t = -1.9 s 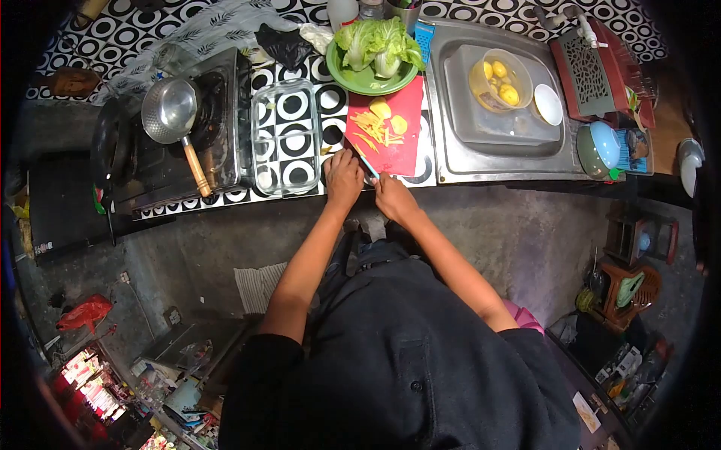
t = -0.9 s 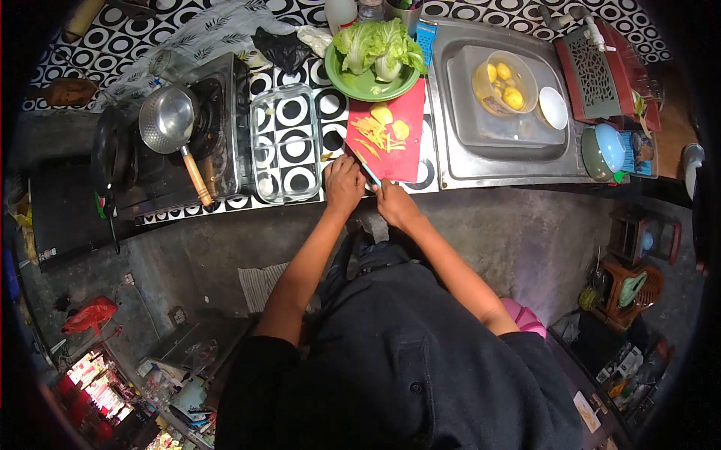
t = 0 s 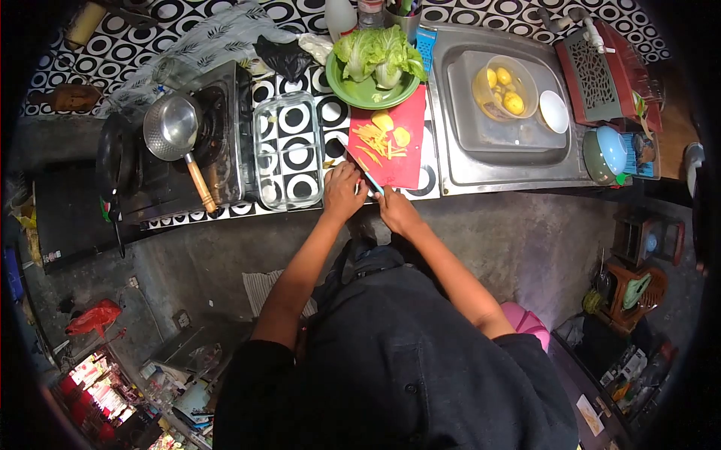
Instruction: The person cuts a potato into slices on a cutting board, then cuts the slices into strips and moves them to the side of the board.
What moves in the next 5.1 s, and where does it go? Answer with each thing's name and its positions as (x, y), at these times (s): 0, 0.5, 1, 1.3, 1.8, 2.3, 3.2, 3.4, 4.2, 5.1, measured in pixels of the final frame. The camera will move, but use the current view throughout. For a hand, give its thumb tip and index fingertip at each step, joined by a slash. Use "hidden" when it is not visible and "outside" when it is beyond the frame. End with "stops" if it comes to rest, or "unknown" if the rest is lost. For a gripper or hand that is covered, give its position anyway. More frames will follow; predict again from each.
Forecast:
knife with light blue handle: (367, 174) (368, 174) (367, 171) (367, 168) (367, 168) (355, 151) (379, 157) (385, 159) (406, 160) (371, 183)
right hand: (377, 194)/(385, 195) (376, 193)/(385, 195) (375, 190)/(386, 195) (376, 189)/(386, 193) (375, 189)/(385, 193) (362, 170)/(372, 173) (390, 181)/(399, 185) (398, 185)/(405, 190) (421, 186)/(427, 190) (384, 204)/(387, 202)

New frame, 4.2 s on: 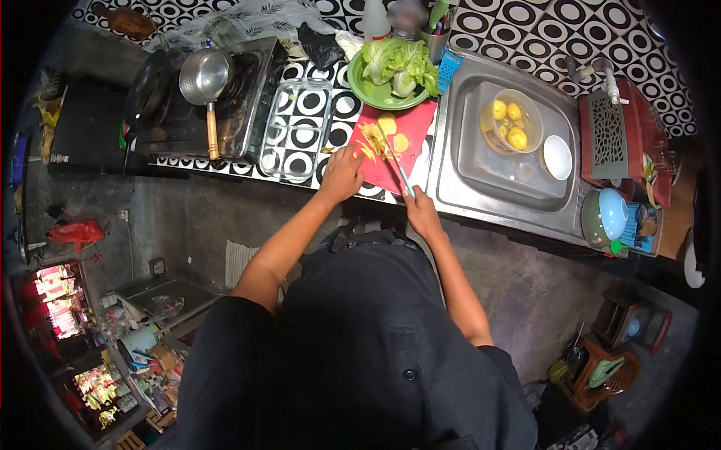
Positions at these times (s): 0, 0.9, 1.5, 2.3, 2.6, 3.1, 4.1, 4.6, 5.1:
knife with light blue handle: (398, 163) (359, 175) stops
partly cut yellow potato slice: (366, 152) (354, 158) (347, 162) (350, 158) stops
left hand: (359, 170)/(361, 154) (348, 172)/(347, 161) (348, 176)/(347, 165) (349, 176)/(349, 161) (348, 176)/(349, 160) (349, 175)/(349, 160) (349, 171)/(348, 157) stops
right hand: (404, 191)/(411, 197) (364, 196)/(369, 197) (360, 198)/(365, 199) (364, 196)/(368, 197) (364, 196)/(369, 196) (365, 196)/(372, 198) (360, 198)/(367, 200) stops

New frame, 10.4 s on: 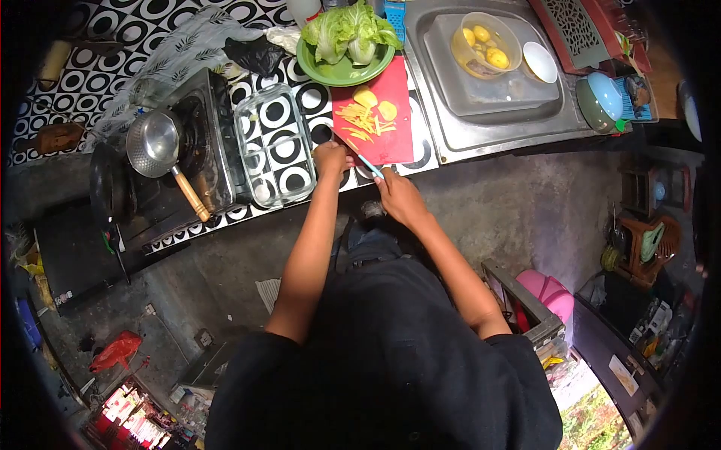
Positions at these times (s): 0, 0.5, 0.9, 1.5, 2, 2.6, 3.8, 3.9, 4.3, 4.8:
knife with light blue handle: (359, 156) (358, 154) (357, 154) (356, 154) (351, 151) (349, 149) (351, 147) stops
right hand: (378, 178)/(384, 180) (379, 178)/(384, 177) (377, 177)/(385, 177) (374, 179)/(382, 179) (369, 174)/(378, 173) (365, 171)/(375, 169) (368, 167)/(376, 167) (369, 167)/(377, 166) (368, 163)/(376, 163) (365, 158)/(373, 156)

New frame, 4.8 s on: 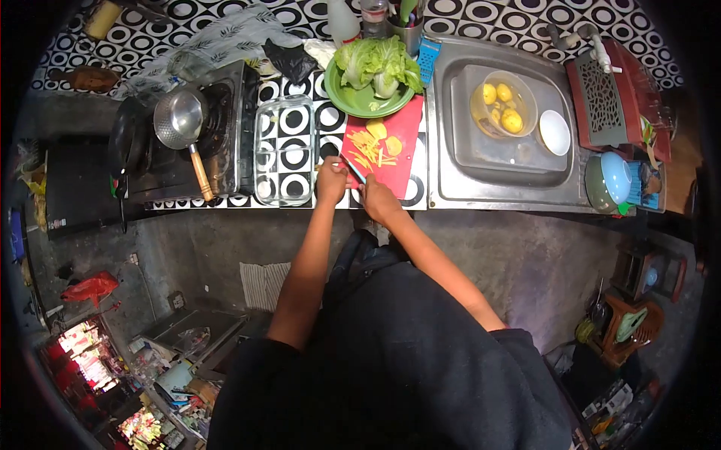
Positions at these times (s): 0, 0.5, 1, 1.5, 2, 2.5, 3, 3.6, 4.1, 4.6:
knife with light blue handle: (353, 168) (348, 162) (343, 158) (360, 162) (366, 168) (367, 176) (385, 168) (423, 162) (430, 172) (430, 168)
left hand: (343, 169)/(343, 162) (349, 174)/(348, 165) (348, 174)/(343, 164) (351, 171)/(347, 161) (336, 160)/(338, 151) (369, 188)/(383, 177) (344, 140)/(342, 129) (393, 158)/(390, 137) (392, 155)/(392, 135) (385, 148)/(395, 139)
right hand: (361, 185)/(369, 185) (359, 185)/(368, 184) (354, 180)/(364, 177) (367, 183)/(376, 183) (379, 198)/(388, 197) (391, 198)/(396, 189) (417, 191)/(421, 184) (444, 191)/(446, 190) (444, 201)/(447, 200) (441, 200)/(444, 197)

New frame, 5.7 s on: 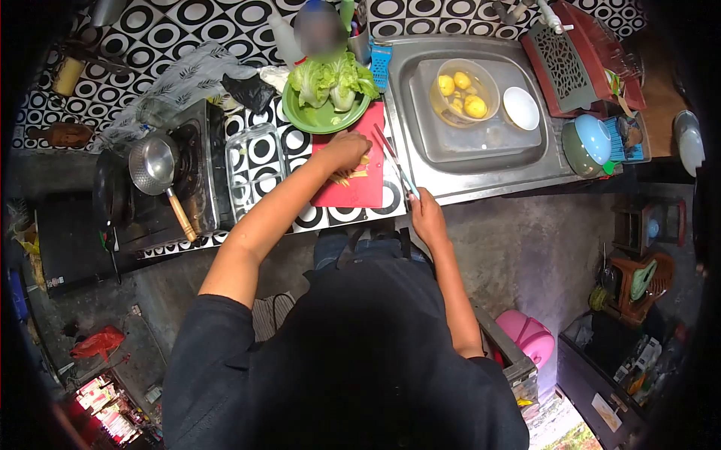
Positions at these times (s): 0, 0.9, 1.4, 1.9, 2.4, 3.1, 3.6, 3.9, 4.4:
knife with light blue handle: (397, 164) (332, 205) (344, 189) (347, 184) (339, 200) (363, 188) (365, 177) (355, 188) (335, 198)
round yellow potato slice: (364, 159) (291, 214) (316, 203) (323, 195) (320, 195) (321, 195) (321, 195) (322, 192) (322, 200)
pile of yellow potato strips: (348, 174) (348, 174) (348, 174) (338, 164) (327, 165) (327, 165) (327, 165) (332, 165) (337, 166)
left hand: (358, 158)/(363, 150) (284, 215)/(285, 211) (311, 207)/(311, 203) (320, 199)/(311, 191) (323, 202)/(311, 187) (340, 187)/(343, 175) (314, 185)/(310, 169) (326, 202)/(316, 184) (324, 199)/(316, 184)
right hand: (412, 196)/(415, 193) (360, 229)/(359, 217) (371, 216)/(368, 202) (371, 211)/(364, 205) (365, 228)/(361, 212) (394, 213)/(388, 195) (398, 206)/(394, 189) (383, 213)/(376, 198) (364, 227)/(359, 208)

